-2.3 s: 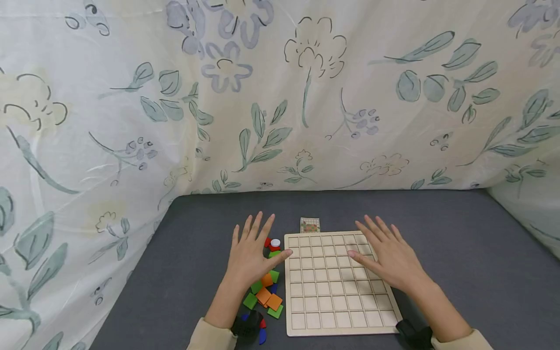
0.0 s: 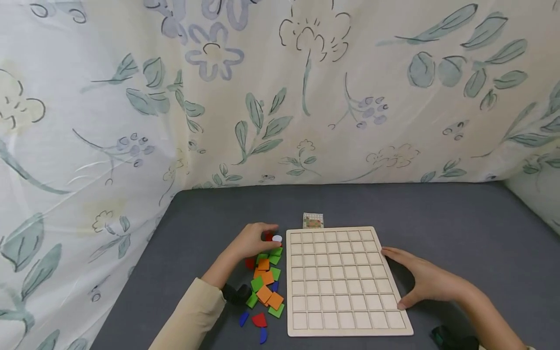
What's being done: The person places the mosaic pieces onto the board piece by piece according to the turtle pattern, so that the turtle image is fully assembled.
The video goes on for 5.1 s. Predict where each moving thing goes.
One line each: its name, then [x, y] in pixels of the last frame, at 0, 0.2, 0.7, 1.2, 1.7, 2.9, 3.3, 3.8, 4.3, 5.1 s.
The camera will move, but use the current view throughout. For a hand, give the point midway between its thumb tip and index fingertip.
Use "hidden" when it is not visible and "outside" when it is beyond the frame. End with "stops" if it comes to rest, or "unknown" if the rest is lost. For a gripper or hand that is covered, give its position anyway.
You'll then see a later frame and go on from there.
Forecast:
white round eye piece: [277, 238] [277, 238] [278, 237] [277, 235] [276, 233] [280, 237] [295, 243] [297, 248] stops
left hand: [281, 237] [281, 236] [283, 239] [284, 235] [280, 230] [286, 241] [301, 248] [303, 253] [302, 253] [286, 242]

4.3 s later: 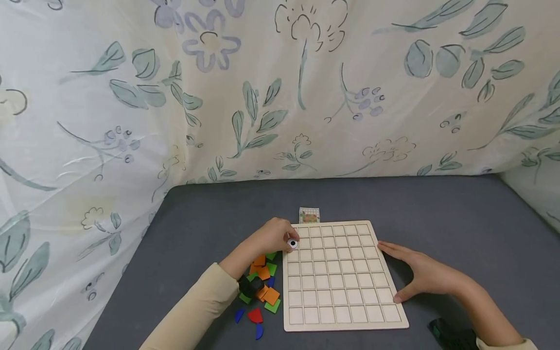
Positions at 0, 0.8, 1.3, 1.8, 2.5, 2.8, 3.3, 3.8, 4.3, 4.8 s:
green square tile: [272, 246] [272, 246] [272, 246] [273, 248] [264, 251] [267, 248] [285, 247] [292, 247] [295, 257] [297, 260]
left hand: [298, 248] [281, 237] [275, 249] [279, 251] [269, 256] [274, 252] [292, 252] [299, 251] [303, 261] [305, 264]

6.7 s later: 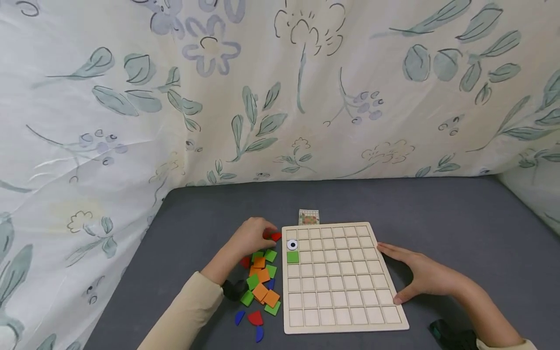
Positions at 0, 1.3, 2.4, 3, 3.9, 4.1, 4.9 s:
red quarter-circle tile: [277, 236] [273, 227] [303, 242] stops
left hand: [278, 239] [276, 232] [307, 247] [308, 248] [282, 244] [277, 247] [277, 260]

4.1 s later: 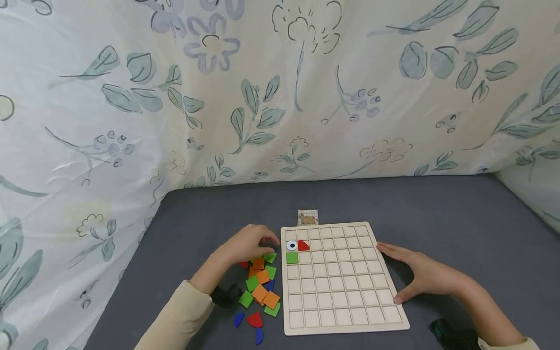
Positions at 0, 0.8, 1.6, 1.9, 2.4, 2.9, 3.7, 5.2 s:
green square tile: [270, 257] [268, 256] [269, 254] [272, 254] [264, 245] [283, 244] [301, 251] [303, 253]
left hand: [278, 249] [277, 262] [274, 259] [278, 258] [272, 248] [289, 248] [309, 255] [274, 254]

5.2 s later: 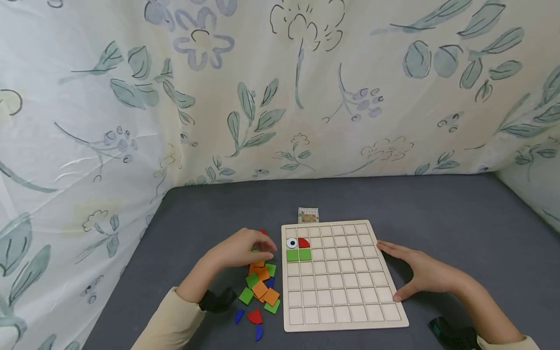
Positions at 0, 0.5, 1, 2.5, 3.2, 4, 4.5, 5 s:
green square tile: [257, 253] [257, 253] [258, 253] [265, 251] [294, 249] [308, 268] stops
left hand: [276, 256] [257, 257] [261, 257] [268, 256] [300, 253] [313, 272] [312, 270] [296, 264]

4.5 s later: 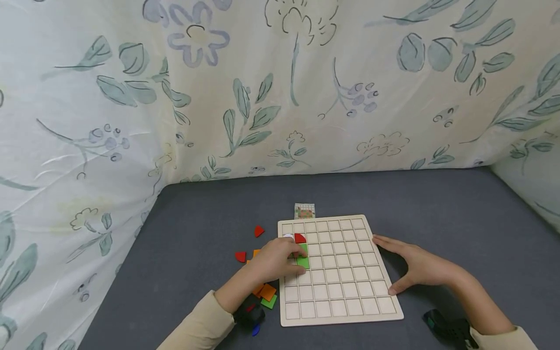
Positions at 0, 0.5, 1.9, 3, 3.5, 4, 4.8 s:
red quarter-circle tile: [241, 257] hidden [240, 257] [237, 258] [229, 260] [263, 258] [305, 276]
left hand: [308, 266] [292, 260] [244, 260] [241, 262] [235, 264] [268, 264] [311, 279]

